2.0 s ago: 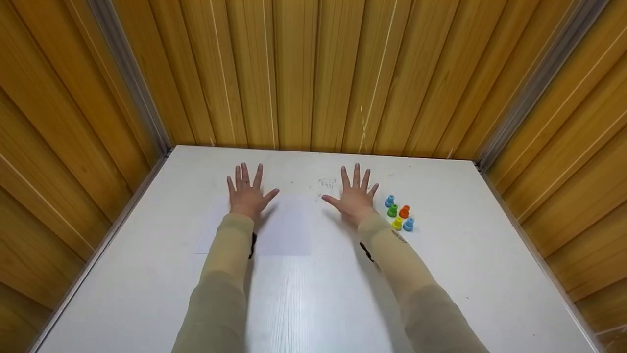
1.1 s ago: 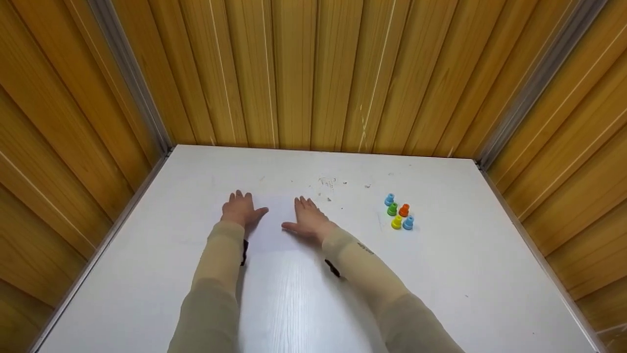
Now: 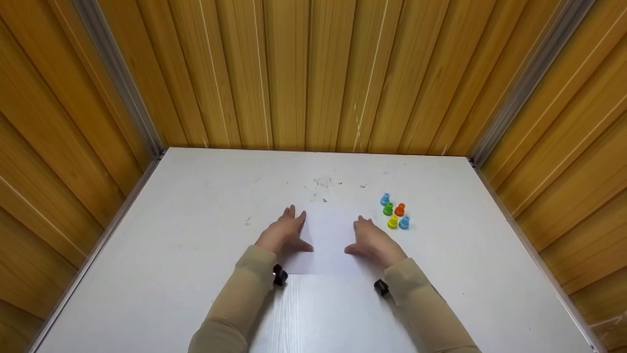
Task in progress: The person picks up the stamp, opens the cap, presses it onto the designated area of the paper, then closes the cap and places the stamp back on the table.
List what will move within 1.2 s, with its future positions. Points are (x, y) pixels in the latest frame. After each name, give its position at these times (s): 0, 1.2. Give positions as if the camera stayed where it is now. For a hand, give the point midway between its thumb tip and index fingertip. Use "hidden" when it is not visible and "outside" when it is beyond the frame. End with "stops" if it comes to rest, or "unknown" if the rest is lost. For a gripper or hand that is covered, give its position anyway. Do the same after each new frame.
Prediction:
right hand: (355, 240) (412, 216)

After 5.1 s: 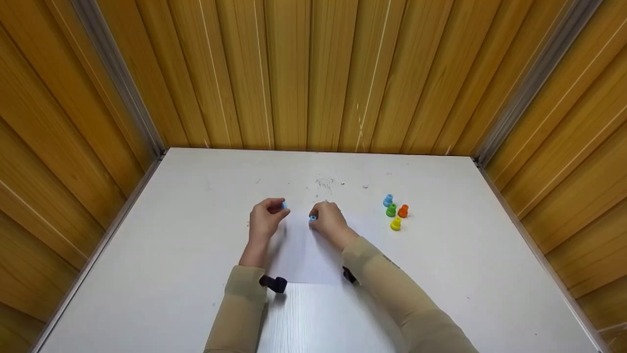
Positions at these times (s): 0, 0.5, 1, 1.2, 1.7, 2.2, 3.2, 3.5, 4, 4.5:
small blue stamp: (313, 221) (312, 221) (313, 220) (313, 221) (318, 196) (322, 206) (330, 204) (364, 184) (419, 184) (424, 197)
blue stamp cap: (284, 205) (285, 206) (286, 206) (286, 206) (289, 205) (311, 209) (323, 206) (358, 186) (414, 187) (421, 201)
left hand: (292, 209) (292, 209) (293, 209) (293, 211) (298, 208) (317, 214) (321, 212) (301, 228) (298, 236) (299, 236)
right hand: (316, 224) (316, 225) (316, 225) (315, 226) (320, 200) (325, 208) (334, 206) (368, 186) (422, 185) (428, 199)

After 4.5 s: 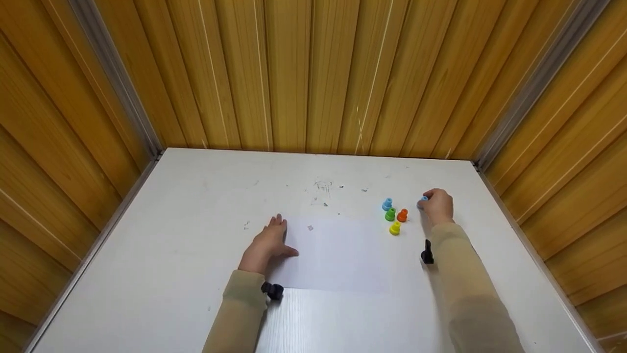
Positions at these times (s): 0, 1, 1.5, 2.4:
small orange stamp: (403, 215) (403, 215) (403, 213) (405, 200)
orange stamp cap: (402, 220) (402, 220) (401, 219) (401, 204)
right hand: (427, 203) (414, 208) (406, 214) (410, 199)

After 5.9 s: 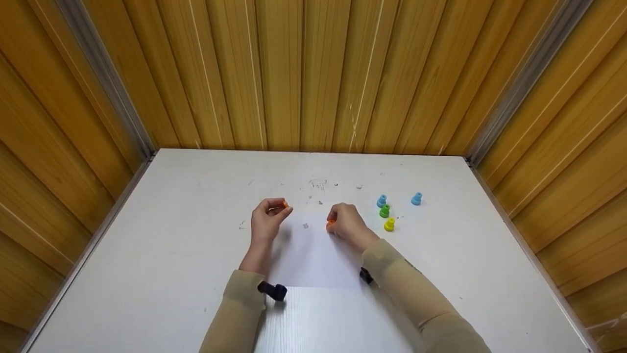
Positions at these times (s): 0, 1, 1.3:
small orange stamp: (330, 226) (330, 225) (343, 194)
right hand: (333, 229) (333, 226) (344, 199)

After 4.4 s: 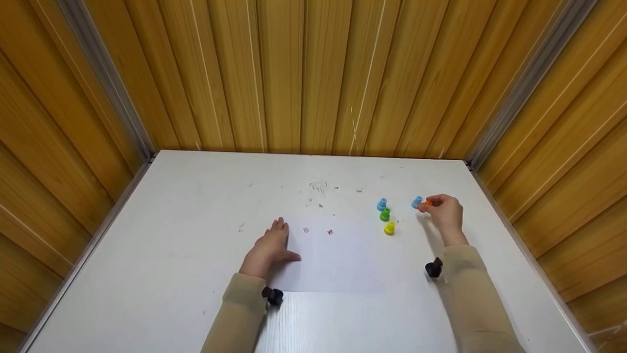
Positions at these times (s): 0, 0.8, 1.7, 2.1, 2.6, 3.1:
right hand: (428, 206) (429, 208) (396, 223) stops

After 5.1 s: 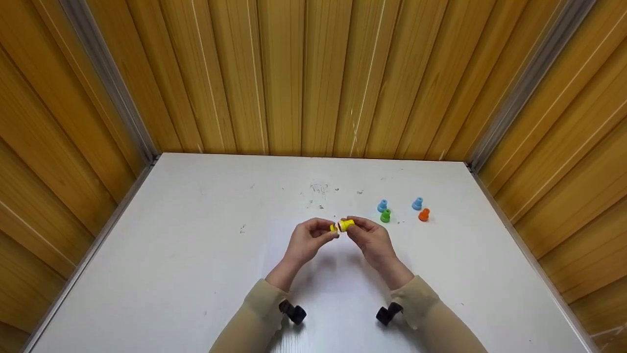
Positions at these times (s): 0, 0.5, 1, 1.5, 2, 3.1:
yellow stamp cap: (333, 228) (299, 213) (288, 212) stops
left hand: (341, 232) (307, 218) (295, 217) stops

